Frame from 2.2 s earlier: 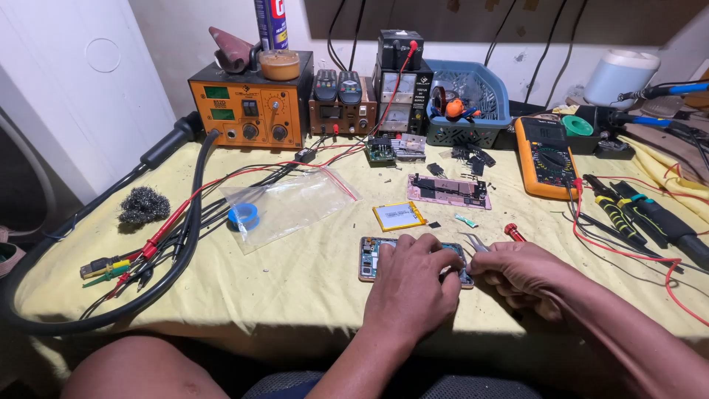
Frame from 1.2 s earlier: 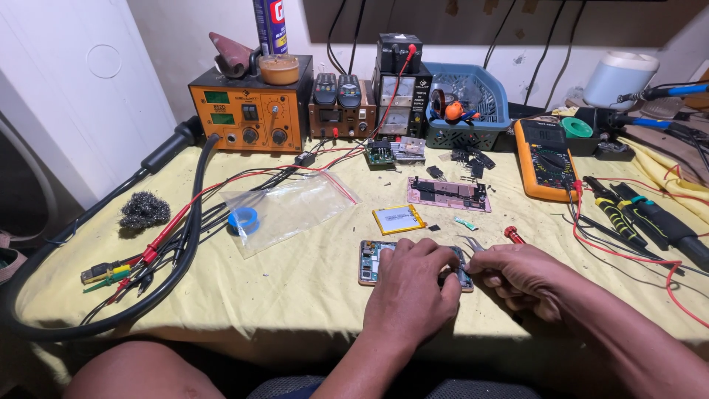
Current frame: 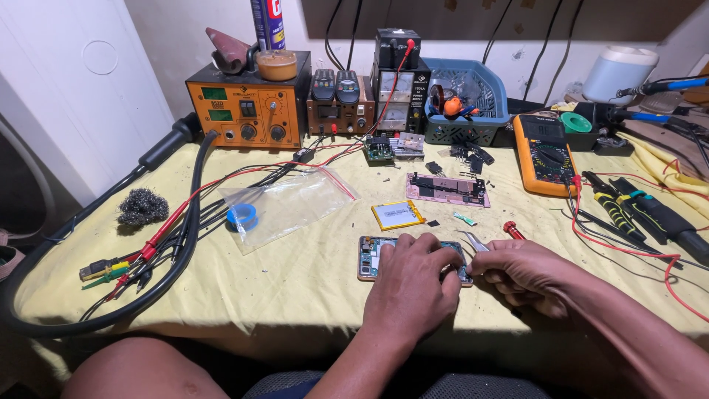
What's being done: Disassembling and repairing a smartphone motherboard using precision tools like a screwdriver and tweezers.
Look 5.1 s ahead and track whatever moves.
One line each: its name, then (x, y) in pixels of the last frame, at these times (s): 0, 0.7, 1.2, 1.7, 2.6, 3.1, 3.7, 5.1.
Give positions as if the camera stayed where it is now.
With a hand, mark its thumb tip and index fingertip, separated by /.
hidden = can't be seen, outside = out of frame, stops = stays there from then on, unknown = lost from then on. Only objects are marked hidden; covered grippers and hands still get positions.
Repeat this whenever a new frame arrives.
curved metal tweezers: (479, 245) (476, 245) (477, 245) (475, 245) (496, 238) stops
left hand: (451, 273)/(459, 265) (452, 273)/(458, 264) (454, 272)/(458, 266) (453, 273)/(456, 266) (448, 258)/(455, 260) (441, 256)/(451, 264) (450, 259)/(446, 258) (449, 256)/(445, 253)
right hand: (468, 271)/(492, 263) (465, 269)/(487, 264) (467, 271)/(490, 263) (465, 269)/(486, 263) (481, 256)/(497, 254) stops

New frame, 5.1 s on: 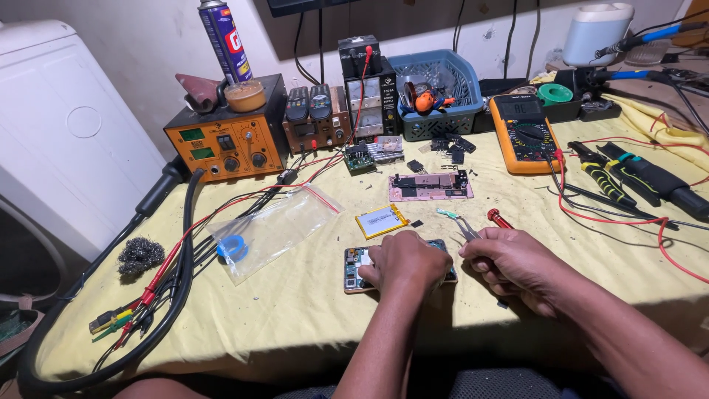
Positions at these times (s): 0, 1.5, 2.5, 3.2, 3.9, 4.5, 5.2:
curved metal tweezers: (471, 234) (471, 235) (518, 243) (501, 211) (493, 228) stops
left hand: (426, 257)/(426, 254) (445, 285)/(445, 281) (444, 293)/(448, 278) (445, 294)/(447, 280) stops
right hand: (460, 256)/(469, 252) (459, 253)/(484, 253) (505, 220)/(488, 210) (486, 217)/(477, 220) (467, 255)/(465, 244) stops

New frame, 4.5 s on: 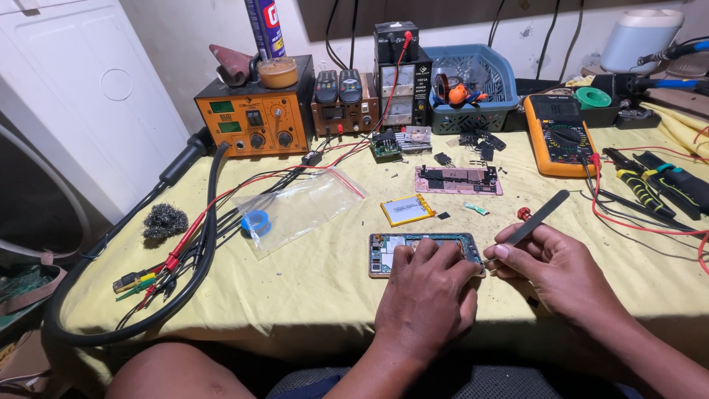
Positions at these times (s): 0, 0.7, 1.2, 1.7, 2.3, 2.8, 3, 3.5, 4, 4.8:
curved metal tweezers: (528, 226) (527, 226) (527, 227) (527, 228) (529, 230) (530, 229) (529, 229) (531, 240) (535, 240) (537, 241)
right hand: (500, 250)/(496, 239) (498, 251)/(494, 241) (498, 252)/(493, 241) (498, 252)/(494, 242) (497, 253)/(493, 244) (497, 254)/(494, 244) (497, 254)/(493, 246) (495, 261)/(491, 259) (499, 260)/(494, 252) (499, 261)/(494, 253)

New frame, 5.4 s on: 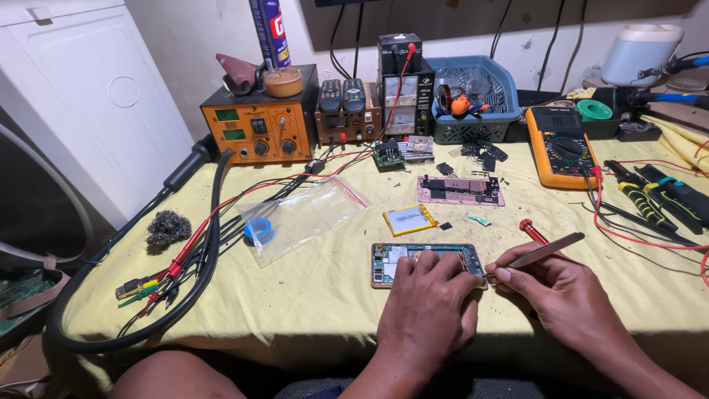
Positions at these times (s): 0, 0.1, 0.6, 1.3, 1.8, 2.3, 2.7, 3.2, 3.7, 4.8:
curved metal tweezers: (536, 255) (537, 254) (538, 256) (603, 197) (575, 228) (574, 236) (569, 231) hidden hidden hidden
black plastic phone inner frame: (460, 185) (460, 185) (460, 185) (460, 185) (460, 185) (460, 185) (460, 185) (455, 185) (453, 179) (484, 219)
left hand: (477, 292)/(475, 287) (476, 291)/(473, 289) (471, 297)/(472, 285) (474, 301)/(474, 286) (474, 301)/(477, 286) (472, 295)/(479, 284) (418, 247)/(427, 230) (371, 235)/(381, 233) (371, 234)/(381, 235) (384, 227)/(391, 232)
right hand: (499, 273)/(495, 267) (500, 275)/(495, 266) (501, 273)/(496, 268) (578, 219)/(561, 209) (581, 238)/(584, 222) (582, 243)/(574, 230) (584, 223)/(579, 221) (485, 191)/(481, 187) (479, 181)/(479, 182) (472, 201)/(467, 192)

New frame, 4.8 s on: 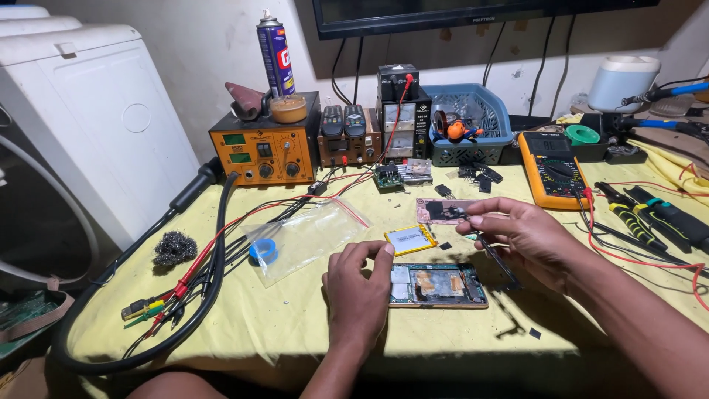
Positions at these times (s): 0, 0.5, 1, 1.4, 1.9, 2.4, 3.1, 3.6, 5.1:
black plastic phone inner frame: (483, 241) (452, 251) (436, 245) (440, 246) (437, 254) (435, 247) (460, 235) stops
left hand: (387, 248)/(394, 254) (402, 253)/(400, 248) (384, 250)/(380, 238) (378, 250)/(385, 243) (356, 247)/(363, 247) (356, 264)/(365, 251) (379, 270)/(379, 266) (380, 269)/(376, 267) (378, 280)/(377, 271)
right hand: (471, 223)/(466, 214) (434, 235)/(423, 232) (456, 252)/(448, 248) (464, 257)/(456, 251) (460, 259)/(451, 255) (464, 254)/(456, 251) (487, 252)/(480, 243) stops

